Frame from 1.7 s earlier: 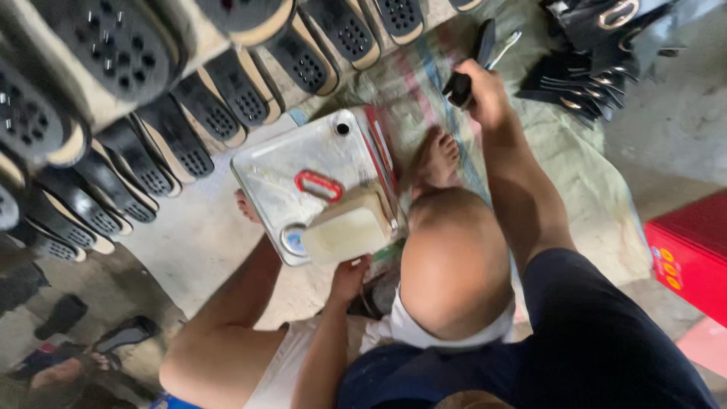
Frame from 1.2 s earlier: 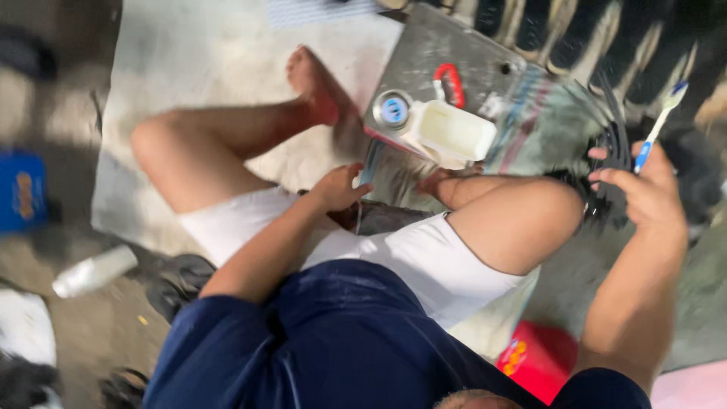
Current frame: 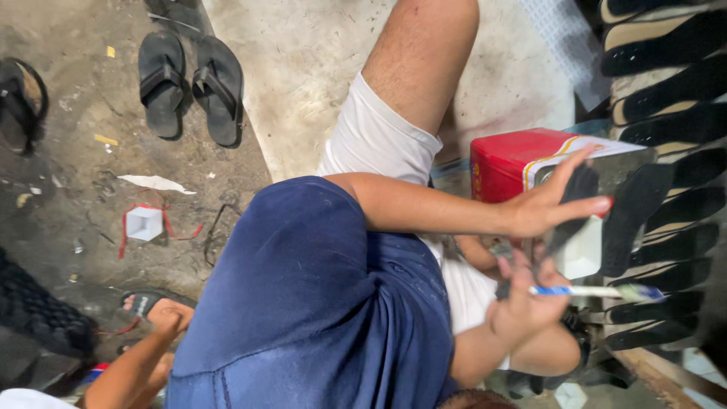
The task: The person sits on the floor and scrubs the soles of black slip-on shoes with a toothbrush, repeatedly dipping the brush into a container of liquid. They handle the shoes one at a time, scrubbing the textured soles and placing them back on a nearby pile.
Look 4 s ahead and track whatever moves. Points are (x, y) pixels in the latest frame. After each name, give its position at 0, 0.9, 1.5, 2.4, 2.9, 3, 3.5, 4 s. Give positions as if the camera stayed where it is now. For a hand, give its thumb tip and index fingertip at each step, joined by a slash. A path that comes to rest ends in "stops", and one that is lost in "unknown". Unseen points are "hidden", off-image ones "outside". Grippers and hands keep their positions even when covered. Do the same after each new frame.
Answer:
white and blue toothbrush: (593, 292) (574, 232) (523, 274) (516, 277) (519, 289) (551, 287) (537, 287) (576, 251)
black rubber shoe sole: (571, 202) (448, 220) (511, 241) (494, 242) (492, 235) (493, 237) (504, 234) (463, 241)
left hand: (608, 213)/(597, 144) (482, 185)/(499, 212) (511, 173)/(549, 216) (484, 158)/(533, 229) (476, 147)/(534, 213) (484, 147)/(536, 221) (479, 146)/(541, 227) (461, 181)/(488, 228)
right hand: (521, 272)/(548, 272) (574, 246)/(577, 235) (526, 291)/(532, 285) (523, 287)/(534, 285) (530, 302)/(538, 296) (550, 306)/(559, 297) (543, 301)/(552, 297) (575, 266)/(578, 258)

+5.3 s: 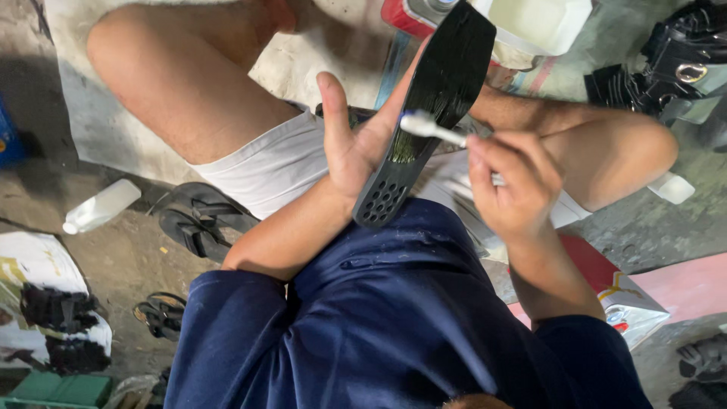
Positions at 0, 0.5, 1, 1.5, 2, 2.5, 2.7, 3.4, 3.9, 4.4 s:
white and blue toothbrush: (457, 137) (471, 134) (467, 157) (577, 23) (504, 134) (444, 181) (473, 137) (485, 130) (479, 150) (505, 202)
black rubber shoe sole: (426, 114) (428, 112) (415, 101) (416, 106) (409, 92) (435, 90) (439, 97) (432, 90) (434, 95) (464, 120)
left hand: (313, 80)/(437, 56) (305, 74)/(433, 60) (290, 66)/(422, 45) (326, 79)/(420, 75) (301, 83)/(408, 54) (327, 84)/(437, 52) (332, 78)/(446, 62) (302, 80)/(435, 63) (305, 77)/(440, 66) (360, 84)/(472, 97)
right hand: (478, 148)/(477, 138) (484, 139)/(491, 133) (485, 161)/(486, 155) (591, 42)/(592, 27) (512, 141)/(512, 125) (457, 177)/(461, 170) (485, 147)/(486, 138) (488, 151)/(493, 142) (496, 155)/(502, 149) (485, 156)/(483, 133)

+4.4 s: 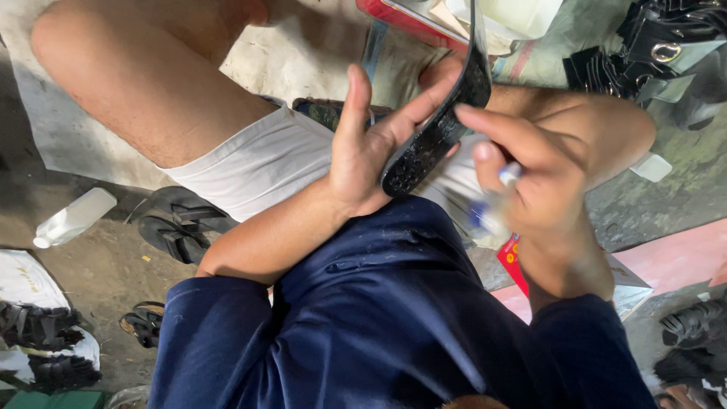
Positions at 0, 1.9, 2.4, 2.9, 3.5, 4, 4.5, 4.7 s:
white and blue toothbrush: (498, 193) (563, 118) (380, 68) (494, 49) outside (532, 44) outside (590, 10)
black rubber shoe sole: hidden outside outside outside outside outside (399, 103) (392, 86)
right hand: (477, 145)/(475, 122) (528, 133)/(530, 101) (395, 88)/(395, 85) (481, 73)/(483, 58) outside (504, 84)/(535, 40) (569, 4)/outside (605, 39)/(603, 28)

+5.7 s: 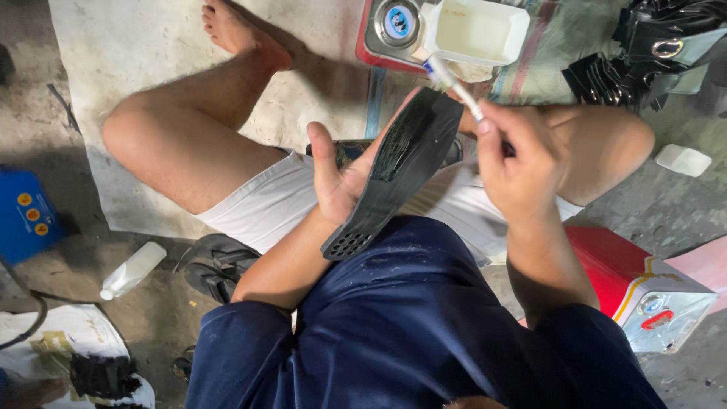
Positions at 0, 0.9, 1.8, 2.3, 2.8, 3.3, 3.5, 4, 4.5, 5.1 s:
white and blue toothbrush: (470, 105) (468, 135) (463, 143) (447, 166) (510, 39) (433, 147) (416, 174) (413, 173) (451, 127) (471, 122)
black rubber shoe sole: (395, 170) (376, 163) (381, 158) (364, 150) (382, 165) (396, 129) (386, 128) (367, 136) (374, 136) (368, 119)
left hand: (302, 129)/(419, 103) (263, 134)/(385, 124) (267, 127)/(388, 119) (285, 112)/(376, 99) (304, 135)/(387, 123) (288, 117)/(395, 85) (283, 120)/(393, 80) (281, 122)/(384, 76) (264, 124)/(382, 79) (278, 107)/(363, 80)
right hand: (484, 124)/(484, 112) (484, 150)/(483, 138) (481, 151)/(483, 144) (473, 159)/(469, 153) (534, 57)/(530, 51) (449, 156)/(447, 143) (438, 169)/(437, 160) (432, 175)/(430, 167) (460, 139)/(461, 135) (530, 28)/(525, 23)

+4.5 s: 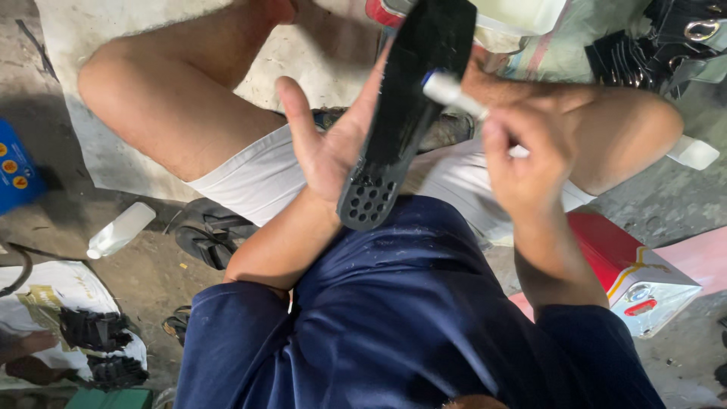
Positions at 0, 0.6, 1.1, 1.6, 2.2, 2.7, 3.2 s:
white and blue toothbrush: (477, 110) (499, 106) (517, 103) (435, 147) (443, 169) (469, 172) (440, 193)
black rubber shoe sole: (406, 111) (382, 93) (382, 68) (413, 82) (419, 104) (411, 105) (408, 87)
left hand: (270, 86)/(408, 47) (285, 69)/(382, 48) (263, 69)/(374, 26) (294, 81)/(407, 36) (314, 68)/(440, 60) (289, 69)/(421, 53) (268, 76)/(407, 36)
right hand: (485, 124)/(488, 120) (570, 7)/(565, 1) (527, 109)/(527, 98) (453, 144)/(455, 136) (462, 155)/(462, 155) (475, 165)/(474, 161) (461, 183)/(460, 177)

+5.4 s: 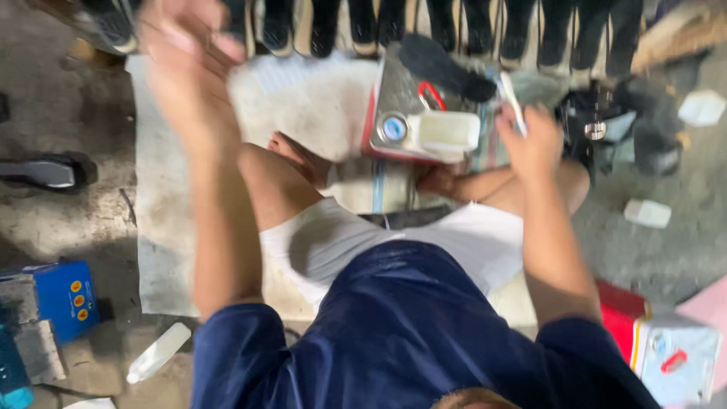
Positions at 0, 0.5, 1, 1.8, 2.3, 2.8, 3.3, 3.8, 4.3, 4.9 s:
white and blue toothbrush: (515, 105) (483, 62) (433, 194) (498, 153) (447, 172) (460, 157) (455, 162) (460, 181) (446, 218) (476, 125)
black rubber shoe sole: (445, 68) (462, 51) (363, 166) (369, 207) (409, 198) (401, 206) (394, 210) (392, 215) (389, 205) (393, 220)
left hand: (162, 0)/outside (377, 175)/(380, 164) (336, 140)/(365, 120) (317, 182)/(378, 167) (346, 176)/(414, 149) (328, 187)/(410, 170) (315, 198)/(401, 180) (311, 197)/(399, 185) (312, 190)/(393, 177) (349, 193)/(398, 189)
right hand: (499, 122)/(509, 115) (485, 87)/(501, 57) (423, 214)/(433, 192) (505, 156)/(505, 150) (454, 179)/(455, 170) (470, 167)/(471, 159) (467, 172)/(468, 165) (476, 191)/(476, 183) (463, 216)/(458, 210) (487, 137)/(486, 132)

